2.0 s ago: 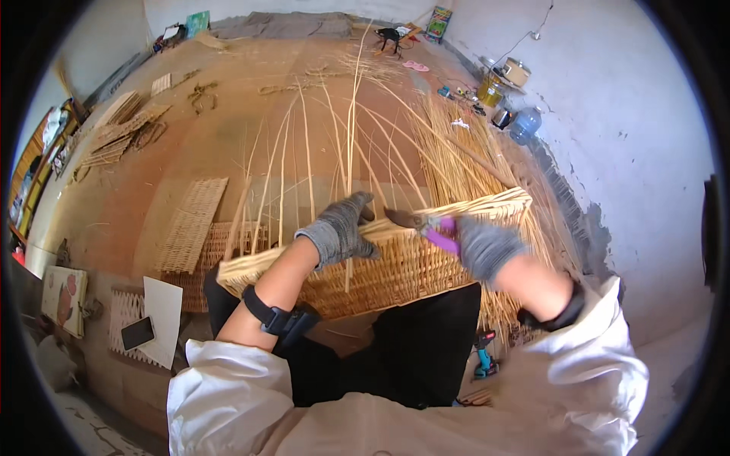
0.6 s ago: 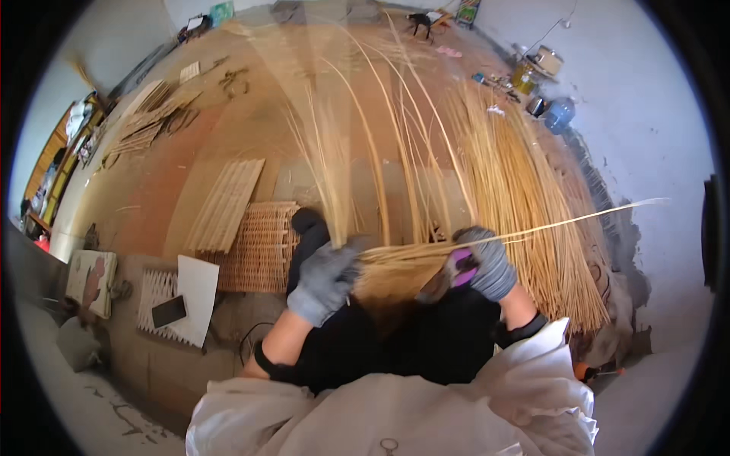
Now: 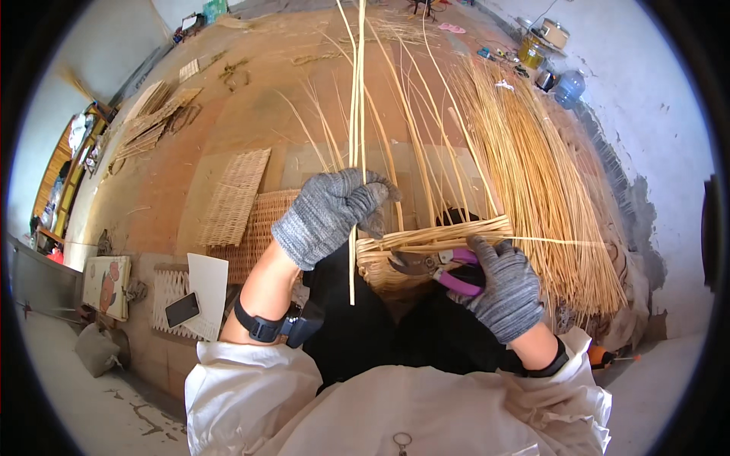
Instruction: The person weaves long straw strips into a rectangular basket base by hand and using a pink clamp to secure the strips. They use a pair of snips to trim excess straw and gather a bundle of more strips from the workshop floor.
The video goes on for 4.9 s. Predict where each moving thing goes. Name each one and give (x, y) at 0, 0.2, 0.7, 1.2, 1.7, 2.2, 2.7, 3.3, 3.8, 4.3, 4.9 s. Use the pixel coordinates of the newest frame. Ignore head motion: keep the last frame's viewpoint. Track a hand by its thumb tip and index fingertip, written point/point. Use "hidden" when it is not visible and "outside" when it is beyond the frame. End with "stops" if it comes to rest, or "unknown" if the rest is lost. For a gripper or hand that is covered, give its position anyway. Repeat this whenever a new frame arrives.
rectangular woven straw basket: (422, 256) (424, 251) (429, 244) (429, 244) (429, 244) (430, 254) (441, 234) (454, 219) (432, 220) (432, 247) (404, 265)
purple-handled snips: (439, 266) (428, 255) (460, 315) (473, 262) (508, 249) hidden hidden hidden hidden hidden (523, 303)
few thin straw strips: (357, 137) (363, 135) (549, 194) (384, 176) (248, 178) (296, 164) (293, 114) (312, 108) (304, 116) (209, 433) hidden
left hand: (383, 192)/(392, 195) (388, 191)/(394, 192) (486, 242)/(496, 236) (464, 182)/(467, 184) (276, 219)/(269, 209) (311, 221)/(318, 219) (340, 182)/(348, 176) (360, 170)/(363, 166) (335, 182)/(348, 176) (228, 424)/(230, 430) (409, 301)/(408, 265)
right hand: (460, 289)/(479, 244) (446, 279)/(459, 235) (465, 350)/(487, 302) (479, 287)/(508, 265) (510, 266)/(519, 262) (512, 241)/(522, 233) (516, 166)/(510, 168) (523, 183)/(518, 187) (500, 172)/(495, 176) (478, 253)/(482, 224) (428, 291)/(453, 261)

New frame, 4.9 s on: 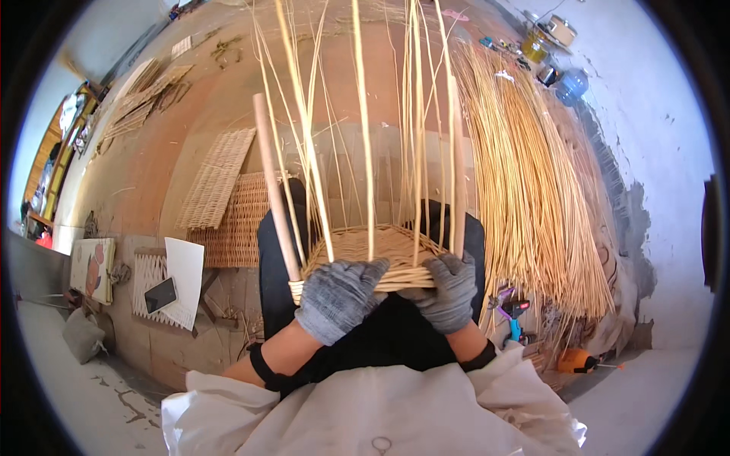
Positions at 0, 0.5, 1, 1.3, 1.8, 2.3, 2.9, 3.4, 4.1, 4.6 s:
rectangular woven straw basket: (376, 256) (397, 258) stops
pink clamp on a black cord: hidden hidden (270, 323) (283, 338) (267, 316) (304, 324) (276, 346) (244, 400) (215, 426) (204, 426)
left hand: (380, 295)/(380, 258) (174, 269)/(162, 240) (277, 359)/(278, 366) (296, 330)/(290, 332) (280, 355)/(281, 346) (331, 406)/(341, 395) (244, 451)/(237, 438) outside/(216, 453) (191, 449)/(188, 435) (181, 438)/(189, 428)
right hand: (401, 284)/(429, 255) (405, 296)/(414, 270) (319, 350)/(309, 342) (337, 333)/(335, 330) (268, 330)/(272, 323) (263, 316)/(255, 315) (262, 362)/(260, 358) (248, 404)/(238, 391) (212, 412)/(214, 415) (204, 409)/(215, 412)

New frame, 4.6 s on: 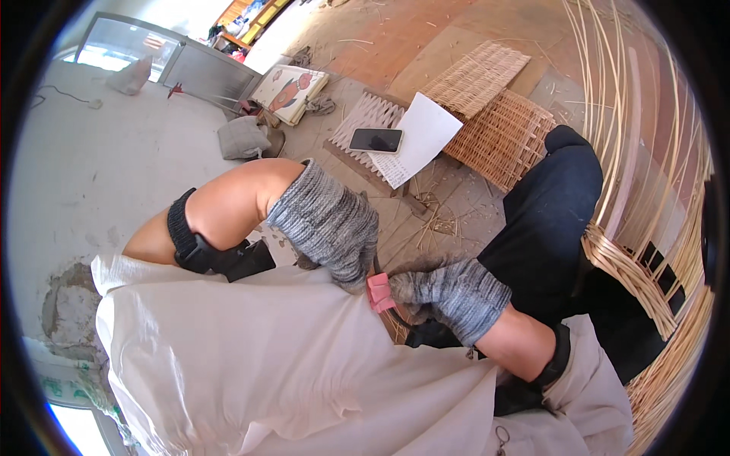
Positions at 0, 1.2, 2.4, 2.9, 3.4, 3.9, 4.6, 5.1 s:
rectangular woven straw basket: (630, 279) (630, 279) (624, 259) (610, 232) (608, 217) (608, 199) (628, 280) (646, 244)
pink clamp on a black cord: (380, 292) (358, 289) hidden hidden hidden (457, 320) stops
left hand: (341, 288)/(352, 281) (337, 273)/(335, 256) (618, 295)/(639, 265) (609, 252)/(634, 221) (632, 245)/(652, 230) (673, 184)/(661, 180) (426, 120)/(427, 105) (545, 117)/(539, 122)
right hand: (394, 274)/(390, 282) (377, 301)/(374, 282) (643, 348)/(664, 333) (646, 280)/(668, 254) unknown

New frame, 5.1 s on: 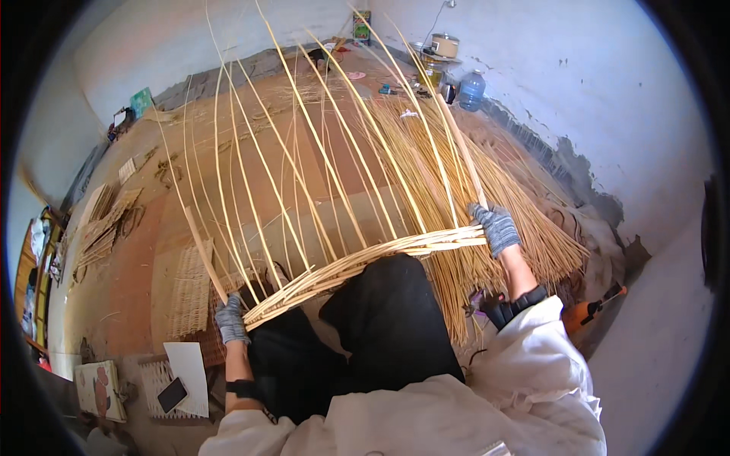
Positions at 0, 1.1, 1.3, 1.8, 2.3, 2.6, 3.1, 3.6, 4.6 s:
rectangular woven straw basket: (359, 264) (345, 320) (352, 322) (343, 319) (358, 309) (356, 307) (354, 317) (348, 320) (358, 314)
left hand: (232, 287)/(234, 293) (348, 336)/(342, 307) (361, 338)/(361, 312) (363, 343)/(358, 321) (353, 344)/(345, 326) (353, 346)/(345, 327) (337, 353)/(337, 335) (417, 271)/(408, 258) (424, 335)/(423, 311)
right hand: (471, 198)/(471, 205) (471, 262)/(467, 265) (480, 274)/(477, 277) (460, 275)/(462, 267) (312, 265)/(313, 271) (329, 282)/(331, 264) (464, 276)/(461, 278) (464, 280)/(464, 273) (436, 331)/(441, 307)

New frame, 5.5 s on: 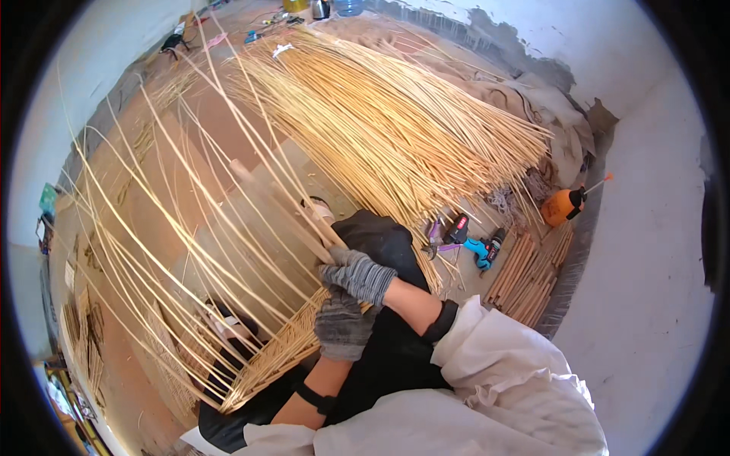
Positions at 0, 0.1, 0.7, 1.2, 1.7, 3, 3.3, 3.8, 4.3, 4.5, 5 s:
rectangular woven straw basket: (285, 348) (281, 350) (307, 320) (310, 308) (323, 303) (312, 312) (316, 307) (317, 298) (320, 295) (319, 295) (315, 300)
purple-handled snips: (436, 238) (436, 238) (436, 238) (436, 238) (432, 234) (406, 212) stops
left hand: (373, 304)/(349, 286) (370, 310)/(351, 291) (368, 333)/(348, 315) (365, 344)/(346, 318) (367, 340)/(352, 317) (374, 332)/(364, 322) (368, 335)/(360, 327) (363, 321)/(353, 312) (362, 318)/(353, 308) stops
right hand: (318, 266)/(322, 263) (319, 269)/(322, 261) (425, 253)/(432, 243) (404, 250)/(406, 242) (441, 239)/(443, 234) (487, 163)/(493, 160) (401, 178)/(404, 168) (384, 185)/(388, 180) (390, 197)/(393, 183) (392, 198)/(398, 180) (396, 201)/(411, 182)

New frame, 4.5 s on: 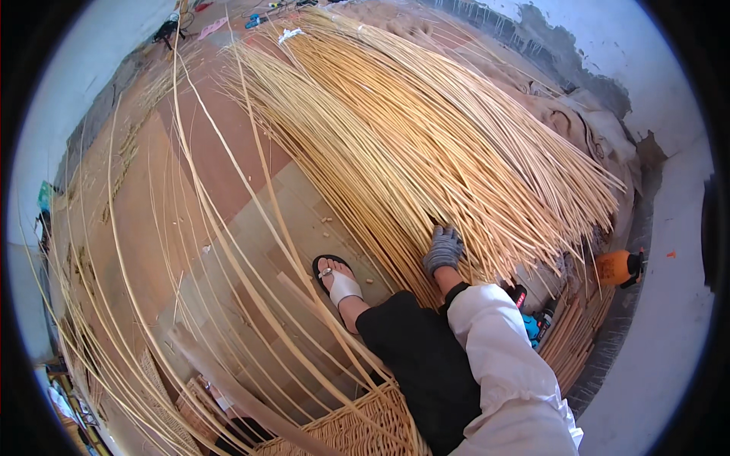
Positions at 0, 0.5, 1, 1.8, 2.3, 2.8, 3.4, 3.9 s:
rectangular woven straw basket: (348, 427) (344, 431) (345, 425) (337, 442) (336, 443) (332, 436) (329, 445) outside
bundle of long straw strips: (371, 157) (371, 157) (371, 157) (378, 163) (362, 172) (355, 154) (361, 149) (365, 131)
left hand: outside/(392, 446) (407, 455)/(394, 444) (408, 449)/(395, 438) (417, 449)/(402, 438) (418, 452)/(401, 442) (417, 452)/(399, 440) (425, 453)/(406, 442) outside/(427, 450)
right hand: (432, 251)/(441, 226) (438, 258)/(457, 229) (444, 253)/(458, 232) (464, 243)/(470, 228) (446, 257)/(460, 237) (411, 239)/(435, 202) (471, 214)/(483, 198) (494, 205)/(503, 185)

